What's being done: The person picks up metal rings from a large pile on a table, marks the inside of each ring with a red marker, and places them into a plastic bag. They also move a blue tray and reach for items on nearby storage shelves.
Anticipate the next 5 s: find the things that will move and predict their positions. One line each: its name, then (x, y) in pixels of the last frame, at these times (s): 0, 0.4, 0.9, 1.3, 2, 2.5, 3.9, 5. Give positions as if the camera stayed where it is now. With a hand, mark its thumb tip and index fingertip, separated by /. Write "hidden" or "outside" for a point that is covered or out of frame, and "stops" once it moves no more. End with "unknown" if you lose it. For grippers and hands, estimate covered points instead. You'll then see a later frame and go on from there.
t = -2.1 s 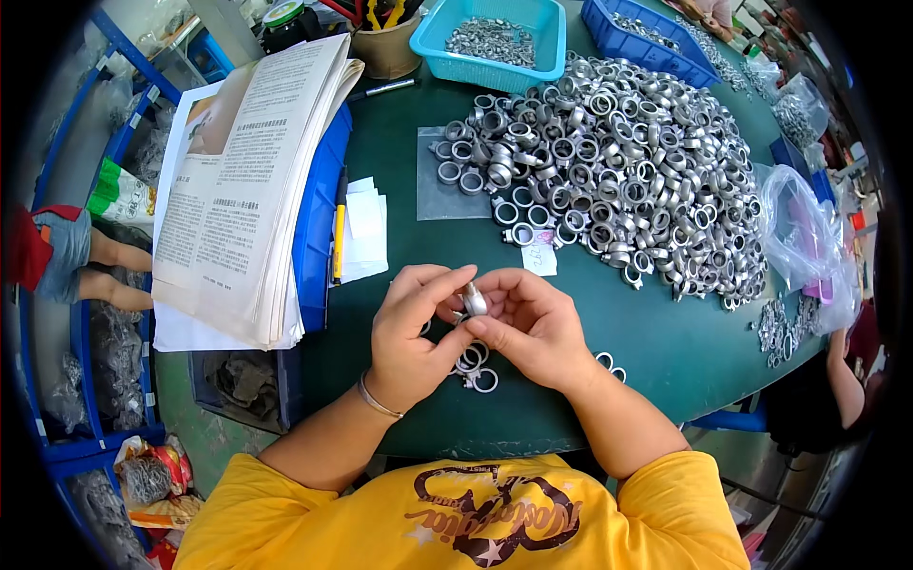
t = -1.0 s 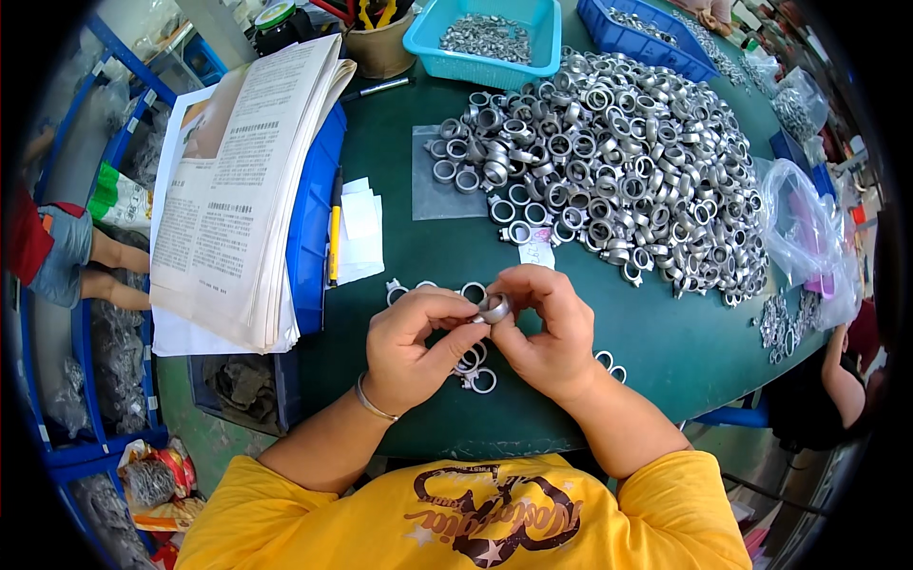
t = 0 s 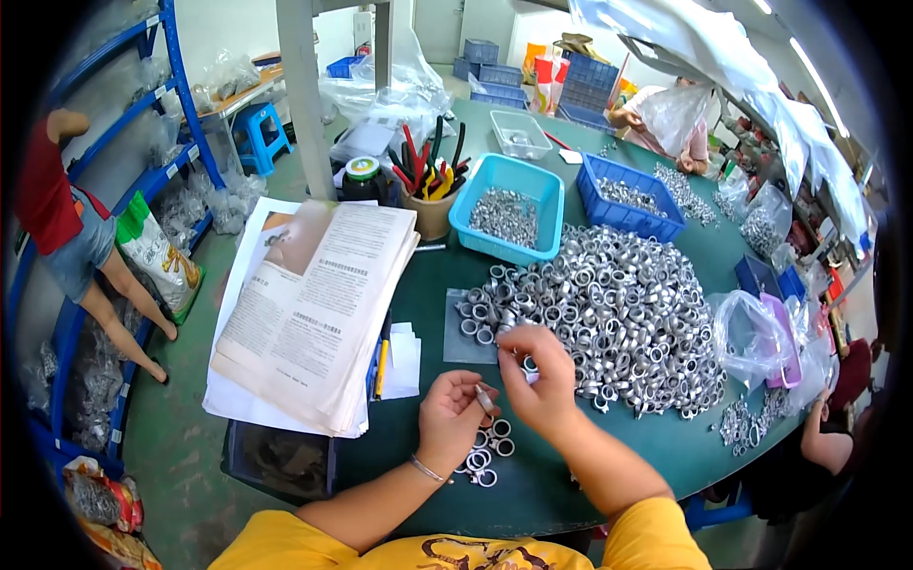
silver metal ring: (484, 399) (500, 416) (512, 417) (518, 420) (515, 424) (517, 424) (501, 425) (477, 418)
red marking pencil: hidden hidden hidden hidden hidden hidden (401, 145) (574, 405)
left hand: (485, 392)/(478, 377) (499, 414)/(495, 404) (516, 413)/(509, 405) (517, 415)/(511, 406) (515, 421)/(511, 410) (513, 419)/(510, 408) (508, 421)/(497, 410) (487, 415)/(478, 400)
right hand: (509, 351)/(508, 341) (434, 206)/(420, 189) (411, 170)/(412, 162) (431, 158)/(417, 146) (423, 127)/(423, 122) (416, 154)/(419, 152) (386, 101)/(401, 97) (563, 412)/(565, 400)

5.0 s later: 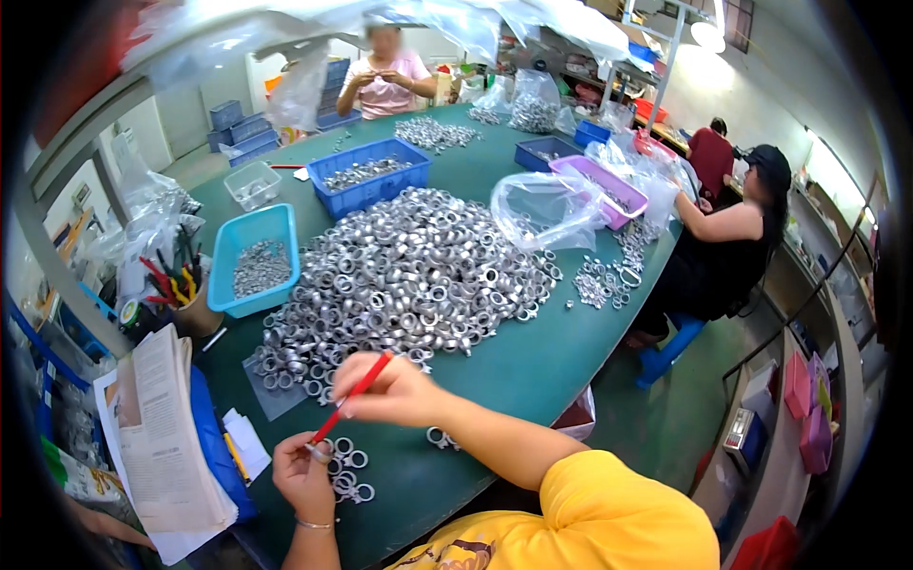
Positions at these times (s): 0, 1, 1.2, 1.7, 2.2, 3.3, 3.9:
silver metal ring: (318, 452) (329, 431) (332, 430) (333, 434) (334, 431) stops
red marking pencil: (351, 398) (453, 331) (442, 214) (402, 171) (426, 226) (406, 400) (409, 404)
small rounded metal part: hidden hidden (362, 135) (374, 160) (375, 189) (334, 412) (335, 412)
left hand: (324, 444)/(308, 437) (332, 423)/(321, 419) (336, 421)/(323, 418) (338, 425)/(325, 421) stops
right hand: (346, 409)/(338, 399) (397, 303)/(402, 290) (401, 191)/(420, 168) (376, 167)/(396, 153) (377, 202)/(395, 180) (361, 418)/(356, 392) (361, 422)/(359, 397)

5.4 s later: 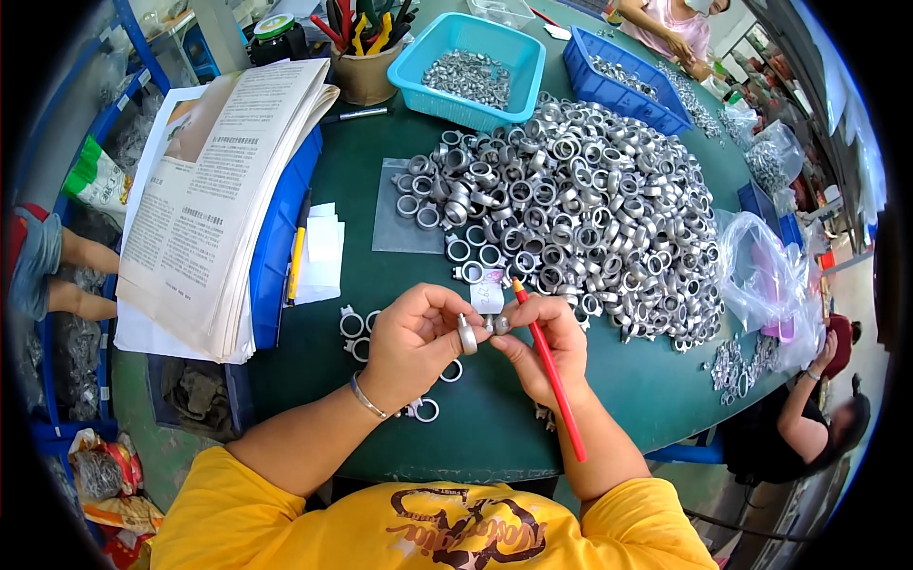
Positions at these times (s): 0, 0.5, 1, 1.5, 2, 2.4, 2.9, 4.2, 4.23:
right hand: (494, 340)/(514, 319) (505, 329)/(516, 311) (499, 341)/(535, 299) (499, 341)/(528, 305) (503, 330)/(521, 307) (496, 339)/(516, 308) (494, 333)/(509, 308) (510, 314)/(529, 300) (511, 314)/(529, 300)

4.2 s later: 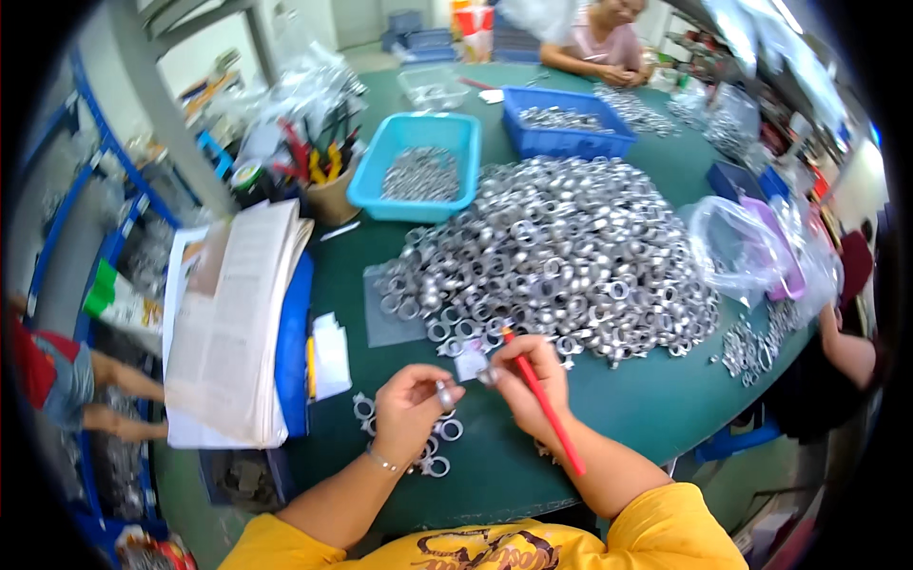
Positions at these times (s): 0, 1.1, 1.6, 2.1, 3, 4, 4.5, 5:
silver metal ring: (444, 395) (479, 357) (480, 351) (489, 350) (475, 354) (509, 327) (486, 338) (492, 335)
red marking pencil: (545, 402) (607, 323) (655, 238) (691, 174) (256, 251) (159, 269) (186, 167) (202, 144)
small rounded metal part: (488, 376) hidden hidden hidden (188, 249) (113, 234) (148, 193) (169, 181)
left hand: (456, 392)/(441, 377) (482, 350)/(478, 345) (485, 344)/(479, 341) (493, 339)/(485, 338) (486, 347)/(477, 346) (506, 325)/(499, 321) (496, 337)/(487, 337) (499, 334)/(492, 331)
right hand: (490, 372)/(502, 357) (565, 305)/(572, 282) (607, 226)/(614, 208) (659, 152)/(659, 148) (192, 254)/(193, 214) (124, 233)/(112, 234) (146, 183)/(145, 169) (167, 175)/(171, 159)

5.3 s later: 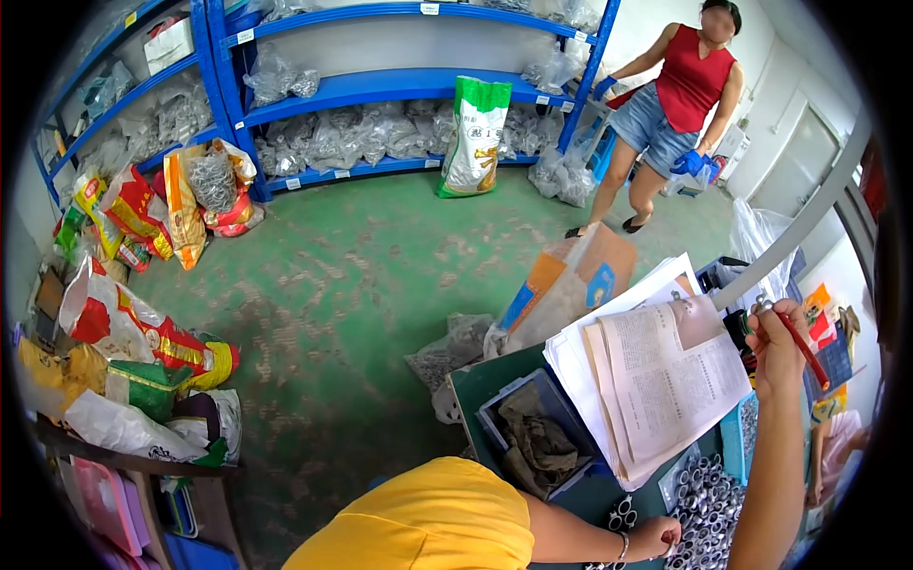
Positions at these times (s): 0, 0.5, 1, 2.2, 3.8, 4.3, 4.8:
red marking pencil: (800, 346) (774, 360) (761, 364) (744, 442) hidden hidden hidden
small rounded metal part: (762, 306) (739, 316) (734, 315) (739, 376) hidden hidden hidden
right hand: (765, 308)/(773, 302) (744, 320)/(753, 311) (739, 318)/(749, 313) (730, 389)/(751, 381) unknown

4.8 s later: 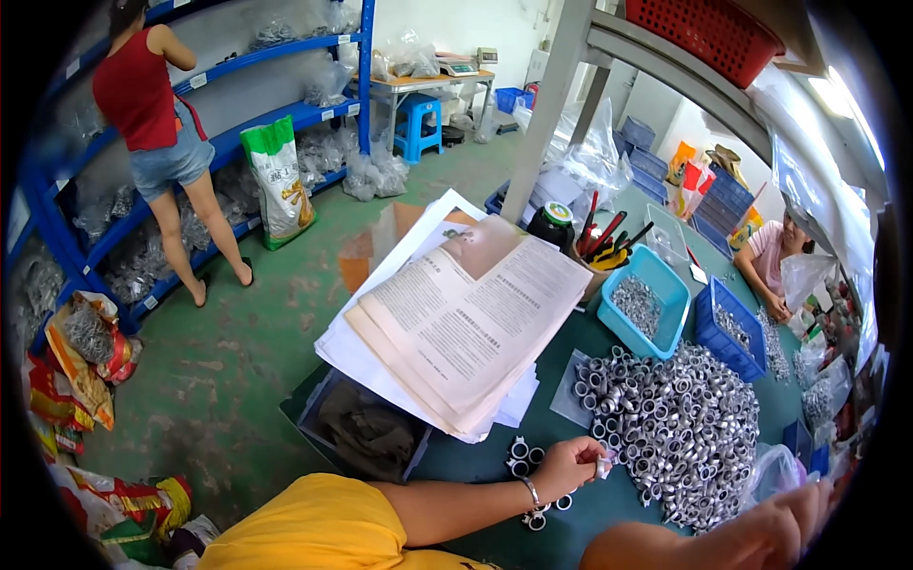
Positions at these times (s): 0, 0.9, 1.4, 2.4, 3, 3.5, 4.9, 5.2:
silver metal ring: (603, 466) (602, 463) (597, 460) (599, 459) (605, 457) (609, 456) (590, 476) (585, 475)
red marking pencil: hidden (695, 470) (690, 468) (643, 477) (594, 439) (545, 373) hidden hidden
small rounded metal part: hidden (677, 439) (669, 433) (618, 416) (542, 370) (493, 301) hidden hidden
left hand: (609, 465)/(604, 458) (606, 457)/(603, 454) (600, 454)/(598, 450) (604, 464)/(605, 453) (597, 457)/(596, 451) (600, 463)/(608, 455) (591, 471)/(601, 451) (591, 477)/(595, 458)

